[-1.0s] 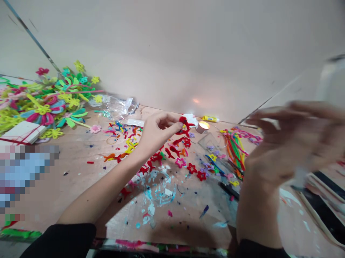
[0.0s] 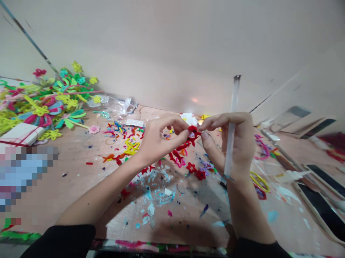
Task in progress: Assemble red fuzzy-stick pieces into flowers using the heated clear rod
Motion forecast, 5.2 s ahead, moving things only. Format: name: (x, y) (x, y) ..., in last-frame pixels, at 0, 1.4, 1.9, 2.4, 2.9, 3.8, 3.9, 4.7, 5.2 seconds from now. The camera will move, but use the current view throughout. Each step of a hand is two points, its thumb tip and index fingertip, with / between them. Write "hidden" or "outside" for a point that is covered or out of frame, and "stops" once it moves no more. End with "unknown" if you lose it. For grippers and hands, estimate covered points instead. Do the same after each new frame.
red fuzzy-stick flower piece: (193, 133) (193, 133) (195, 136) (196, 139) (196, 139) (196, 137) (196, 134) stops
clear glue rod: (232, 128) (235, 128) (231, 130) (250, 133) (233, 132) (242, 127) (243, 130) (228, 135) (226, 135)
left hand: (187, 132)/(190, 134) (189, 131)/(190, 135) (191, 135)/(193, 138) (191, 137)/(192, 139) (192, 137)/(194, 140) (194, 135)/(193, 138) (194, 132)/(192, 135) (190, 129)/(191, 132) (191, 130)/(193, 133)
right hand: (202, 135)/(213, 128) (203, 142)/(208, 135) (204, 142)/(208, 132) (211, 144)/(223, 137) (207, 139)/(210, 132) (217, 127)/(218, 120) (218, 127)/(215, 124) (201, 135)/(198, 133) (202, 135)/(197, 135)

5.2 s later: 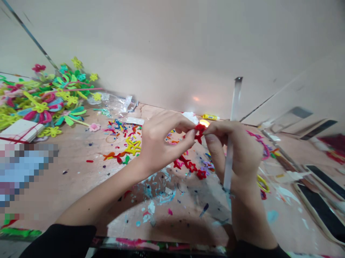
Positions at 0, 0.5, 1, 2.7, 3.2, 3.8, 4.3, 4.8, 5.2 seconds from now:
red fuzzy-stick flower piece: (200, 131) (200, 132) (199, 131) (203, 132) (204, 134) (196, 128) (194, 126) (194, 127) (200, 131)
clear glue rod: (232, 135) (232, 133) (234, 135) (284, 163) (249, 144) (217, 115) (216, 115) (230, 135) (227, 139)
left hand: (194, 128)/(197, 132) (196, 130)/(198, 133) (192, 129)/(194, 132) (194, 130)/(198, 136) (197, 132)/(201, 136) (189, 125)/(191, 129) (187, 123)/(188, 129) (187, 125)/(190, 128) (191, 129)/(195, 133)
right hand: (206, 135)/(201, 134) (205, 135)/(201, 134) (205, 136)/(202, 135) (208, 151)/(204, 152) (212, 140)/(207, 141) (229, 133)/(232, 144) (222, 131)/(233, 139) (208, 139)/(216, 139) (203, 132)/(205, 135)

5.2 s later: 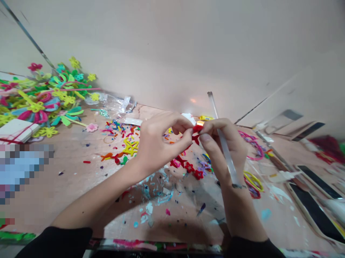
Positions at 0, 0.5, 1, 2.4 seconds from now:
red fuzzy-stick flower piece: (197, 132) (197, 134) (193, 130) (185, 121)
clear glue rod: (223, 140) (221, 141) (236, 134) (220, 111)
left hand: (188, 130)/(192, 133) (191, 134)/(194, 138) (186, 128)/(189, 131) (182, 122)/(182, 124)
right hand: (200, 133)/(201, 136) (200, 132)/(200, 136) (215, 128)/(213, 134) (247, 104)/(219, 104)

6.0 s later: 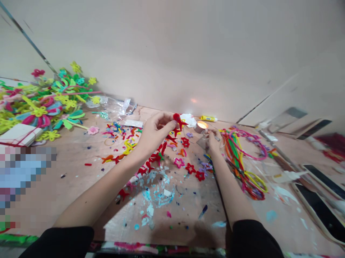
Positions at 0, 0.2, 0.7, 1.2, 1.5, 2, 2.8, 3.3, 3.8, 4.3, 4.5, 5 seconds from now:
red fuzzy-stick flower piece: (178, 121) (177, 120) (177, 120) (180, 120) (180, 120) (180, 120) (181, 119) (181, 120) (182, 122) (184, 124) (185, 124) (184, 121)
clear glue rod: (208, 131) (210, 127) (218, 119) (223, 144) (223, 145) (219, 148) (218, 153) (218, 154) (218, 158) (217, 164) (217, 164) (232, 144)
left hand: (176, 122)/(176, 124) (176, 122)/(175, 122) (177, 121)/(175, 122) (179, 121)/(177, 124) (178, 121)/(177, 124) (179, 122)/(178, 125) (177, 122)/(177, 124) (178, 122)/(177, 124) (179, 125)/(180, 126) (182, 127)/(181, 129) (183, 127)/(181, 129) (181, 122)/(180, 124)
right hand: (208, 128)/(208, 128) (215, 124)/(210, 124) (224, 117)/(217, 115) (210, 130)/(205, 127) (208, 133)/(204, 129) (206, 134)/(199, 128) (204, 138)/(197, 131) (201, 141)/(194, 133) (202, 144)/(193, 141) (201, 147)/(190, 145) (201, 146)/(189, 143) (215, 122)/(199, 119)

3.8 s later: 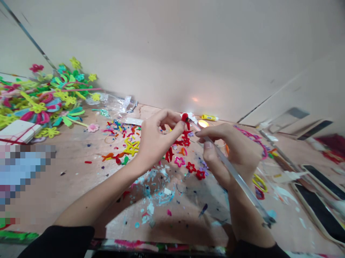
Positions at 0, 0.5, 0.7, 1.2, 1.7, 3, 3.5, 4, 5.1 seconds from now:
red fuzzy-stick flower piece: (185, 120) (187, 122) (188, 123) (187, 119) (191, 125) (194, 128) (203, 143) (205, 147) (173, 132)
clear glue rod: (222, 158) (221, 164) (221, 164) (236, 143) (221, 141) (227, 144) (237, 146) (237, 147) (215, 140)
left hand: (182, 123)/(183, 124) (184, 125)/(184, 127) (186, 126)/(184, 127) (184, 121)/(183, 122) (190, 129)/(191, 129) (196, 131)/(191, 134) (198, 145)/(198, 149) (197, 149)/(202, 153) (171, 132)/(166, 136)
right hand: (206, 143)/(196, 139) (204, 146)/(193, 143) (204, 144)/(193, 142) (220, 121)/(203, 117) (198, 127)/(196, 130) (202, 125)/(200, 137) (211, 122)/(203, 132) (209, 123)/(202, 133) (198, 123)/(188, 136)

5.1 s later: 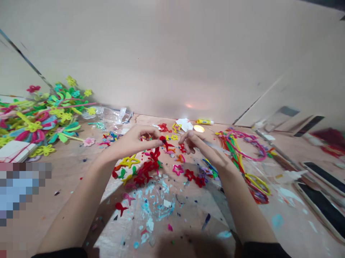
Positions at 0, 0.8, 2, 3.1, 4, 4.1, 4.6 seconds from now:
red fuzzy-stick flower piece: (165, 143) (168, 150) (164, 147) stops
clear glue rod: (208, 147) (196, 142) (195, 142) (197, 205) (191, 206) (191, 206) (194, 211)
left hand: (163, 142)/(159, 147) (165, 151)/(161, 154) (160, 149)/(157, 151) stops
right hand: (189, 132)/(182, 144) (188, 141)/(186, 133) (190, 150)/(191, 144) (194, 197)/(190, 201) (194, 207)/(195, 213) (195, 210)/(196, 215) (207, 218)/(207, 224)

